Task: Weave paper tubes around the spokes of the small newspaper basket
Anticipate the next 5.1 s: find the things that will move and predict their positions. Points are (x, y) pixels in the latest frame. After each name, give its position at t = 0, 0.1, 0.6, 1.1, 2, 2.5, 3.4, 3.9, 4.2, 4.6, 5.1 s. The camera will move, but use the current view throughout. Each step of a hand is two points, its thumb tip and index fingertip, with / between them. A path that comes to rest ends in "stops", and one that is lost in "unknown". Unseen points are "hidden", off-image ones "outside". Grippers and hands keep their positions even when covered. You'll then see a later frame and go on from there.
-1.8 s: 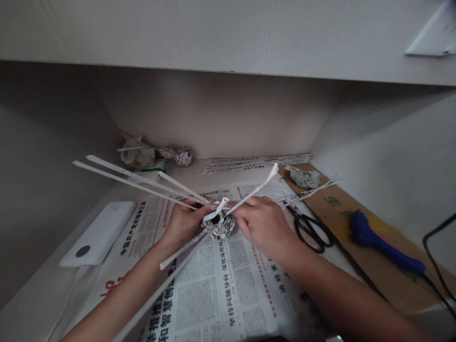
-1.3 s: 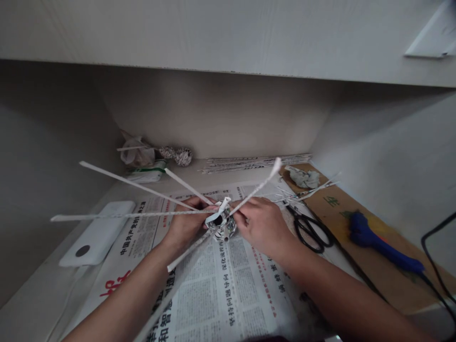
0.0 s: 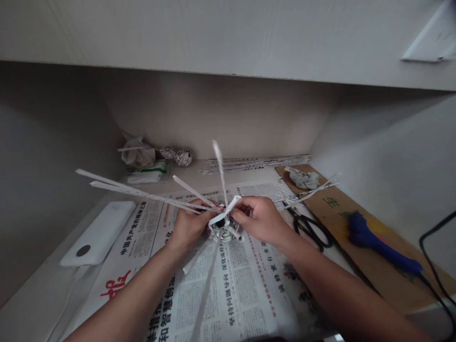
small woven newspaper basket with paper tube spokes: (223, 226) (223, 228) (221, 230) (216, 228) (215, 234) (207, 229) (216, 233) (215, 230) (216, 231) (218, 233) (219, 234)
left hand: (221, 209)/(220, 208) (220, 209)/(221, 209) (220, 209)/(219, 212) (216, 206)/(211, 211) (218, 211)/(216, 217) (209, 207)/(206, 210) (220, 216)/(215, 214) (217, 211)/(213, 210) (219, 210)/(216, 209) (221, 215)/(220, 213) (219, 213)/(222, 210)
right hand: (231, 211)/(228, 214) (230, 212)/(228, 216) (234, 216)/(230, 218) (230, 213)/(227, 217) (224, 217)/(228, 223) (232, 210)/(227, 201) (223, 210)/(224, 208) (217, 207)/(219, 210) (220, 199)/(224, 194) (239, 181)/(238, 182) (224, 211)/(226, 200)

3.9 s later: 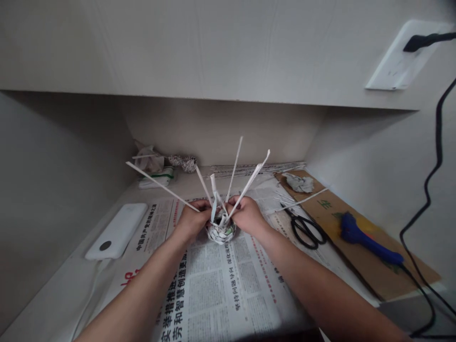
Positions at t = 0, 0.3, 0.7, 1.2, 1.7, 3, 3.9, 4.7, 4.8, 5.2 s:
left hand: (223, 210)/(220, 210) (225, 209)/(222, 209) (227, 213)/(225, 212) (225, 212)/(227, 210) (224, 213)/(224, 212) (227, 216)/(221, 213) (230, 220)/(224, 211) (227, 215)/(225, 214) (226, 214)/(225, 214) (222, 207)/(221, 204)
right hand: (223, 207)/(224, 210) (226, 199)/(228, 196) (242, 184)/(241, 185) (229, 211)/(231, 201) (228, 211)/(229, 211) unknown

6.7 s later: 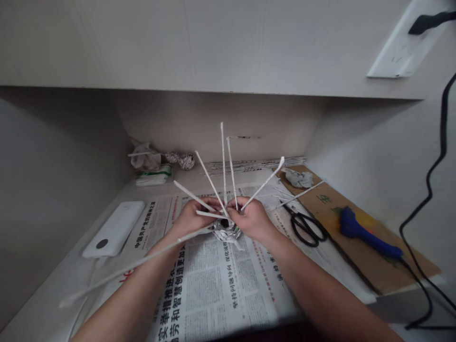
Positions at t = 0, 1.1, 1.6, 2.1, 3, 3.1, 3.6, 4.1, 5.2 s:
left hand: (225, 215)/(223, 206) (219, 214)/(219, 214) (217, 209)/(216, 210) unknown
right hand: (227, 209)/(227, 212) (235, 195)/(236, 202) (234, 198)/(231, 204) (237, 191)/(230, 196) (238, 192)/(232, 193) (237, 192)/(233, 194) (231, 203)/(231, 207) (228, 207)/(223, 210) (223, 205)/(221, 207)

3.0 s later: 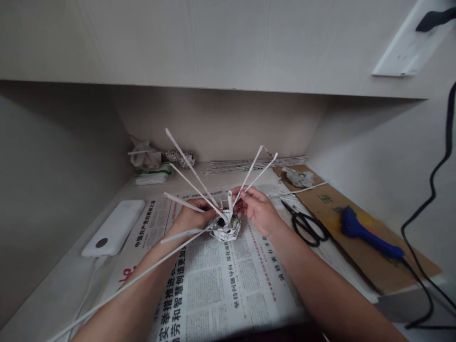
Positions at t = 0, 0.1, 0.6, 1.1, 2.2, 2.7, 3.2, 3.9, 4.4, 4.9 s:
right hand: (240, 191)/(233, 193) (239, 191)/(235, 193) (232, 202)/(233, 207) (230, 206)/(224, 209) (224, 204)/(223, 207) (227, 185)/(234, 155) (225, 149)/(225, 152) (233, 140)/(228, 131) (227, 166)/(223, 157) (243, 187)/(235, 195)

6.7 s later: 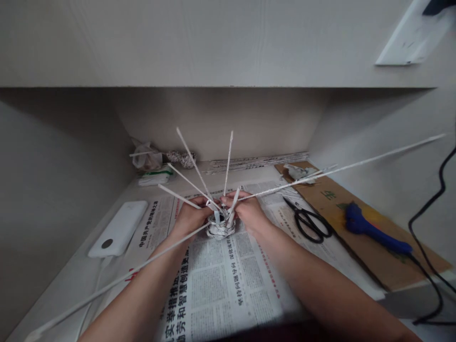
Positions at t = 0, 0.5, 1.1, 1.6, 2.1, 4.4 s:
left hand: (221, 206)/(219, 206) (225, 209)/(221, 203) (222, 207)/(219, 204) (225, 207)/(221, 203) (215, 198)/(212, 195) unknown
right hand: (220, 197)/(224, 199) (217, 196)/(221, 198) (224, 202)/(223, 196) (224, 202)/(224, 194) (244, 179)/(246, 181) (222, 200)/(223, 200)

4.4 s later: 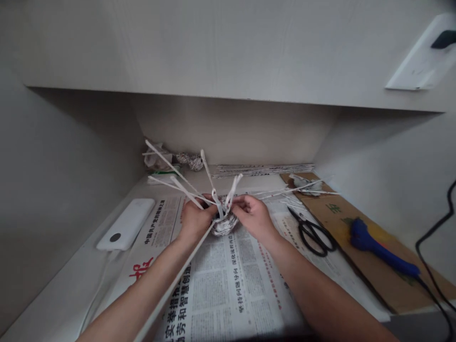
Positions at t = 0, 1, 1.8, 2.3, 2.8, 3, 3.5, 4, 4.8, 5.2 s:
small woven newspaper basket with paper tube spokes: (224, 221) (229, 228) (228, 232) (225, 232) (227, 233) (226, 233) (232, 233) (231, 232) (230, 233) (228, 229)
right hand: (229, 205)/(230, 205) (228, 208)/(229, 206) (226, 212)/(228, 208) (230, 209)/(229, 209) (234, 210)/(231, 206) (233, 210)/(232, 210) (233, 201)/(235, 205) (234, 209)/(235, 206) (230, 208)/(234, 207) (235, 201)/(242, 208)

